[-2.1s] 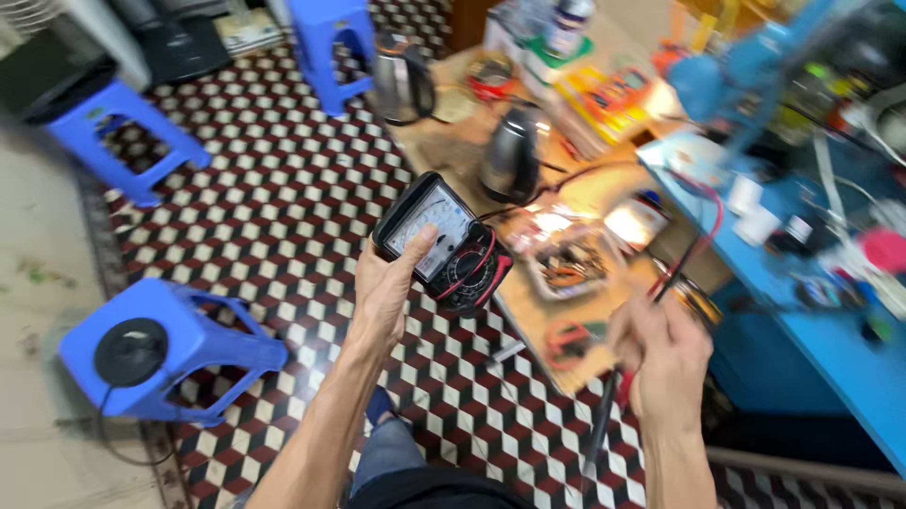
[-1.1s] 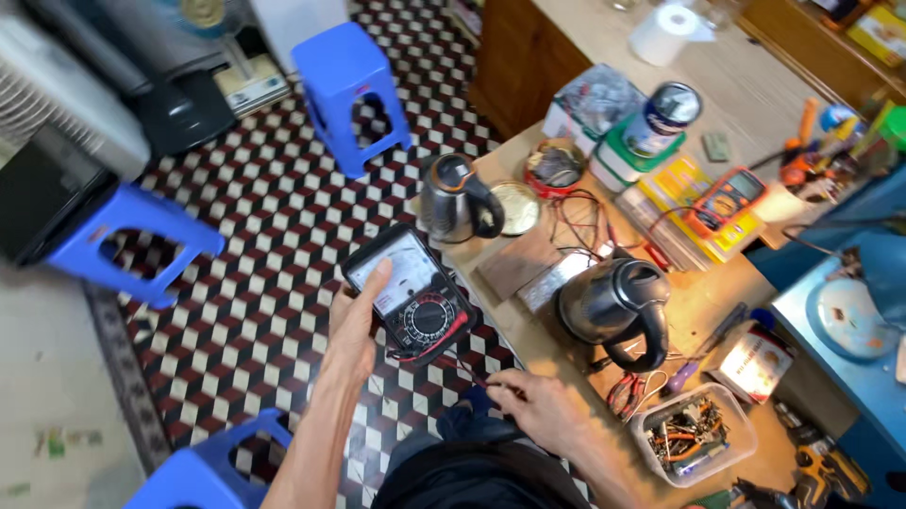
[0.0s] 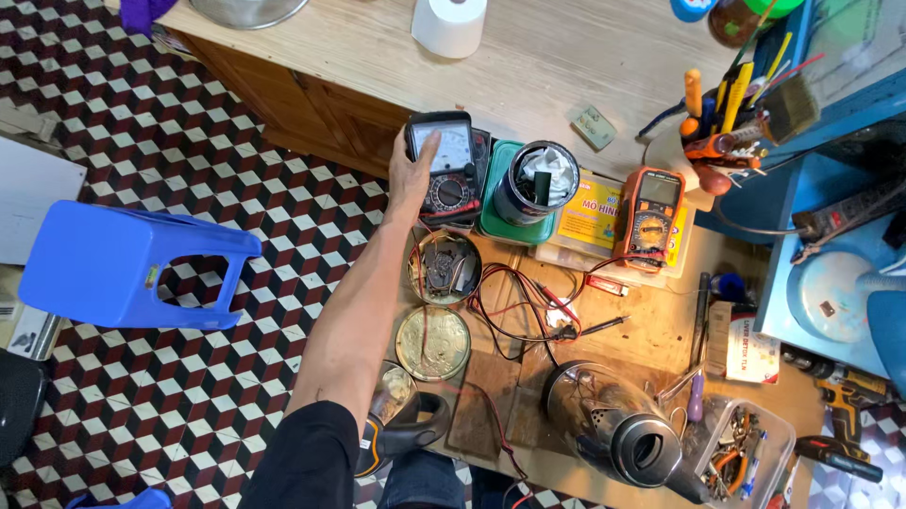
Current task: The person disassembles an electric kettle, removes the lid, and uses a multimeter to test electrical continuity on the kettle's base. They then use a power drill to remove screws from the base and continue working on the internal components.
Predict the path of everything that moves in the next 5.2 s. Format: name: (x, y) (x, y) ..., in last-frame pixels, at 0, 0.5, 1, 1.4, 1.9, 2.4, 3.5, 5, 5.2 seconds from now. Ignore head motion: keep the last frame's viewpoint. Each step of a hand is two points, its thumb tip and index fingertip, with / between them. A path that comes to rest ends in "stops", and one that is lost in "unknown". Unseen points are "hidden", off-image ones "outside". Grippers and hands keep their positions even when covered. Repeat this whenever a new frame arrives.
black analog multimeter: (444, 168) (483, 165) (485, 146) (478, 164) (478, 160) (487, 160) stops
left hand: (438, 137)/(414, 124) (487, 205)/(466, 149) (479, 205)/(465, 134) (476, 218)/(453, 163) (488, 212)/(451, 160) (530, 257)/(505, 238) outside outside outside

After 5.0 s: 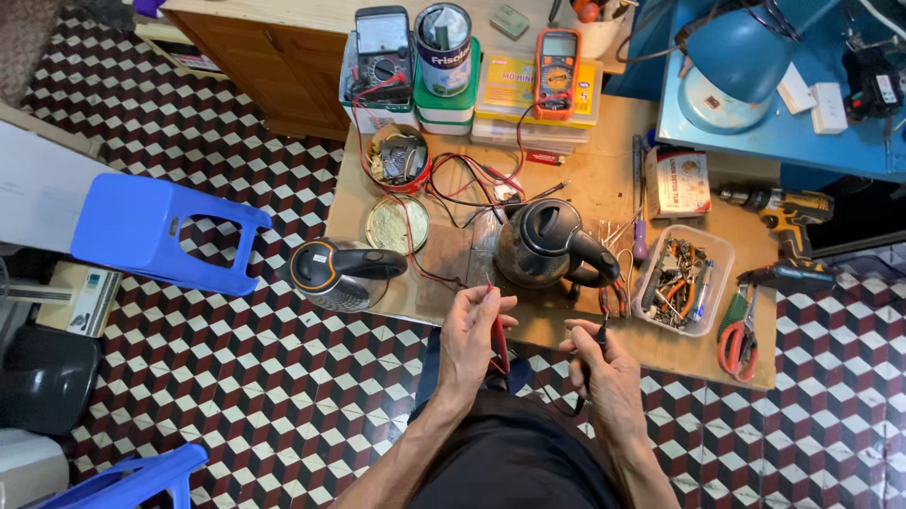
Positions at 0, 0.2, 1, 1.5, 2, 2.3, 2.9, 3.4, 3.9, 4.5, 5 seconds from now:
red test probe: (498, 336) (518, 337) (676, 274) (659, 259) (656, 257) (659, 263) (663, 275) (666, 310) (643, 302) (575, 281) (589, 257)
black test probe: (599, 344) (569, 341) hidden hidden hidden hidden hidden (650, 333) (643, 344) (591, 321) (609, 292)
steel kettle with black lid and handle: (542, 242) (542, 242) (563, 238) (558, 235) (556, 229) (561, 231) (561, 237) (559, 247) stops
left hand: (491, 296)/(497, 294) (508, 301)/(510, 302) (558, 254)/(554, 221) (564, 258)/(556, 226) (573, 264)/(573, 220) (567, 256)/(561, 192) (558, 261)/(566, 195) (483, 260)/(481, 256) (486, 275)/(483, 271) (516, 217)/(516, 208) (504, 204)/(507, 197)
right hand: (580, 333)/(569, 323) (556, 334)/(549, 325) (640, 268)/(637, 264) (624, 257)/(616, 255) (623, 255)/(613, 253) (623, 258)/(614, 256) (635, 269)/(621, 263) (636, 310)/(630, 307) (626, 317)/(616, 315) (567, 302)/(556, 298) (582, 276)/(571, 273)

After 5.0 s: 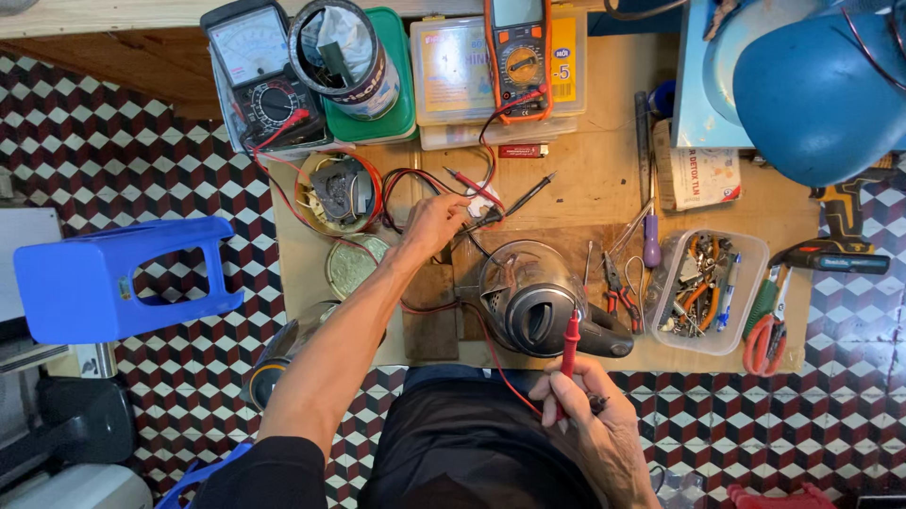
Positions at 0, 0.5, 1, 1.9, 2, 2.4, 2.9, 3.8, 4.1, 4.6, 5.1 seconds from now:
red test probe: (569, 346) (562, 343) (550, 352) (430, 356) (425, 354) (439, 357) (446, 378) hidden hidden hidden (429, 407)
black test probe: (596, 404) (590, 397) (587, 412) (480, 407) (480, 406) (490, 405) (474, 402) hidden hidden hidden (441, 408)
left hand: (465, 217)/(468, 203) (453, 224)/(451, 220) (398, 220)/(416, 201) (360, 362)/(397, 326) (363, 366)/(398, 333) (385, 360)/(415, 338) (419, 365)/(436, 335) (413, 365)/(422, 334) (417, 370)/(425, 341) (412, 371)/(421, 347) (402, 375)/(414, 349)
right hand: (561, 381)/(548, 368) (553, 371)/(541, 364) (552, 382)/(531, 370) (439, 392)/(432, 368) (436, 393)/(430, 365) (449, 395)/(445, 365) (448, 409)/(466, 342) (429, 373)/(425, 350) (432, 379)/(428, 357) (432, 372)/(426, 353) (437, 378)/(425, 359)

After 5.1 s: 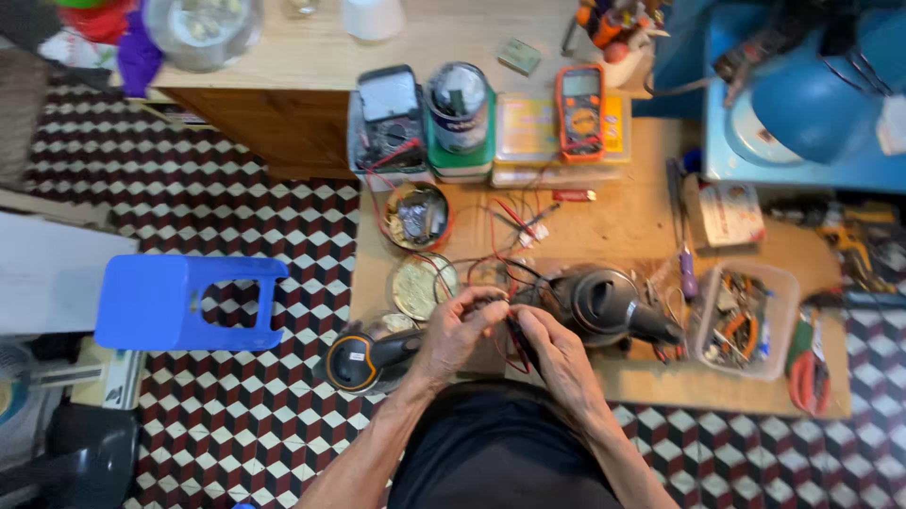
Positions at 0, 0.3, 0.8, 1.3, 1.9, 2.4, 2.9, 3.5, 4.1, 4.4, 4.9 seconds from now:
red test probe: (517, 344) (516, 336) (512, 337) (513, 340) (503, 332) (501, 331) (508, 334) (508, 334) (503, 315) (501, 300) (513, 281)
black test probe: (527, 346) (526, 342) (526, 346) (523, 341) (513, 335) (512, 336) (521, 342) (519, 341) (524, 323) hidden hidden
steel kettle with black lid and handle: (597, 305) (597, 305) (570, 303) (574, 302) (564, 298) (562, 304) (576, 307) (589, 304) (588, 306) (659, 299) (746, 327)
left hand: (499, 307)/(502, 298) (493, 298)/(495, 290) (497, 303)/(498, 295) (493, 301)/(495, 293) (483, 294)/(486, 290) (481, 297)/(485, 291) (491, 301)/(493, 295) (493, 298)/(494, 293) (500, 281)/(497, 283) (501, 267)/(495, 269) (504, 259)/(482, 239)
right hand: (525, 316)/(509, 311) (570, 340)/(592, 298) (574, 336)/(587, 263) (557, 308)/(620, 271) (581, 335)/(586, 261) (589, 341)/(576, 264) (555, 308)/(619, 285) (578, 355)/(597, 351) (578, 354)/(585, 346) (646, 360)/(657, 353) (733, 391)/(742, 388)

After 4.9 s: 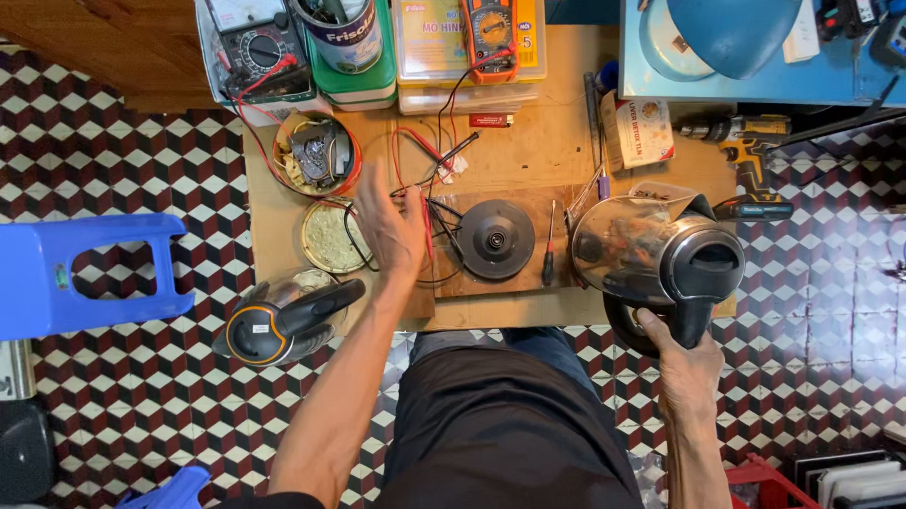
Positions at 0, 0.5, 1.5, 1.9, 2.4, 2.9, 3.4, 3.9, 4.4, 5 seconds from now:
steel kettle with black lid and handle: (658, 256) (666, 239) (584, 135) (558, 120) (556, 133) (553, 114) stops
round black kettle base with cord: (495, 239) (496, 242) (495, 202) (556, 194) (567, 218) (578, 187) (542, 129) (602, 57) (580, 76) (409, 83)
thin bent metal wire tool: hidden hidden hidden (581, 210) (581, 210) (581, 210) (581, 210) (565, 228) (570, 219) (634, 147)
left hand: (416, 196)/(386, 175) (497, 254)/(482, 234) (484, 213)/(466, 205) (520, 229)/(501, 222) (533, 241)/(510, 241) (551, 193)/(518, 191) (501, 159)/(493, 153) (543, 101)/(529, 98) (528, 122)/(511, 117) (370, 130)/(355, 122)
right hand: (643, 317)/(653, 311) (664, 311)/(668, 305) (600, 198)/(598, 177) (586, 157)/(589, 139) (589, 168)/(596, 148) (569, 230)/(560, 212) (615, 205)/(596, 209) (565, 250)/(570, 250) (564, 248)/(568, 246) (645, 172)/(643, 163)

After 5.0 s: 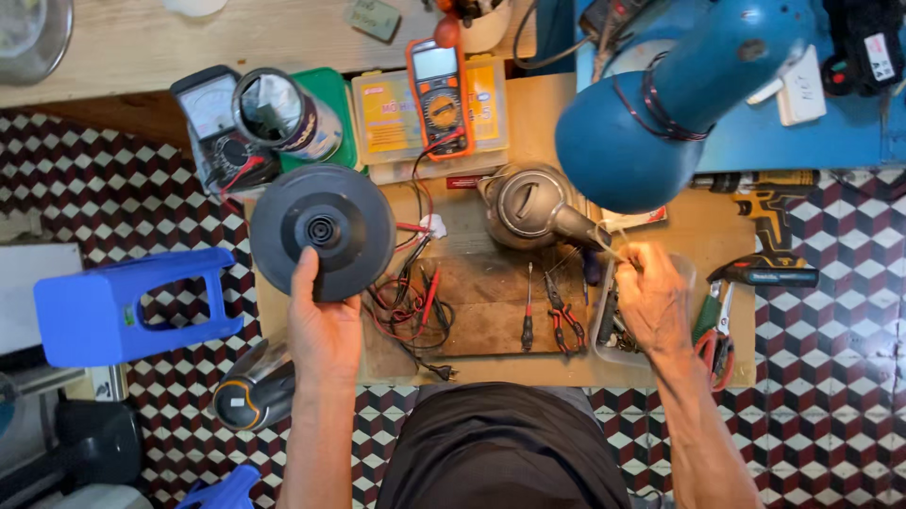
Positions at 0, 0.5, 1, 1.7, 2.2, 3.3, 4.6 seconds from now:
steel kettle with black lid and handle: (532, 206) (506, 226) (419, 247) (354, 222) stops
round black kettle base with cord: (321, 232) (108, 308) (108, 347) (542, 228) (548, 232) (542, 239) (566, 252)
thin bent metal wire tool: (609, 240) (544, 247) (467, 266) (634, 285) (689, 237) (634, 235) (666, 248)
left hand: (307, 256)/(308, 235) (122, 353)/(112, 320) (100, 401)/(91, 347) (518, 235)/(525, 221) (532, 220)/(539, 213) (529, 214)/(539, 212) (555, 230)/(555, 230)
right hand: (622, 266)/(623, 255) (548, 265)/(555, 235) (465, 282)/(472, 251) (616, 296)/(598, 299) (672, 232)/(663, 231) (587, 216)/(589, 212) (617, 228)/(622, 224)

